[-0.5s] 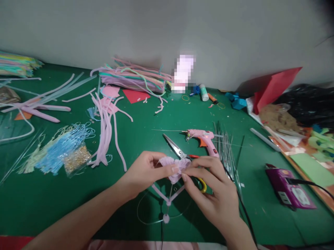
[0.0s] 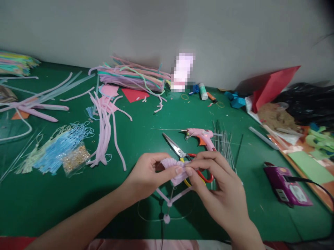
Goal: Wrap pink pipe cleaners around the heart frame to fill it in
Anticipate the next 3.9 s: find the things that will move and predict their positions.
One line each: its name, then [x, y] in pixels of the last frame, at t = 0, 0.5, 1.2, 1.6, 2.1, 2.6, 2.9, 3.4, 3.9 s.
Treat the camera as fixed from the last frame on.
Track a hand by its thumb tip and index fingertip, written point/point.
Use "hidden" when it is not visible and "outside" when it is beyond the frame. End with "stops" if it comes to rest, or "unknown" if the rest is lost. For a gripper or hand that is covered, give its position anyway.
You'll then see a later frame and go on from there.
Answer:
left hand: [183, 169]/[177, 174] [182, 169]/[175, 177] [184, 175]/[179, 174] [180, 168]/[176, 168] [180, 167]/[176, 169] [179, 167]/[171, 171] [180, 169]/[169, 172] [180, 173]/[170, 174] [178, 173]/[172, 174]
right hand: [191, 169]/[188, 169] [190, 167]/[185, 167] [187, 166]/[185, 166] [187, 166]/[190, 159] [189, 172]/[187, 170] [187, 175]/[185, 172] [186, 179]/[181, 175] [197, 166]/[190, 170] [192, 157]/[186, 166]

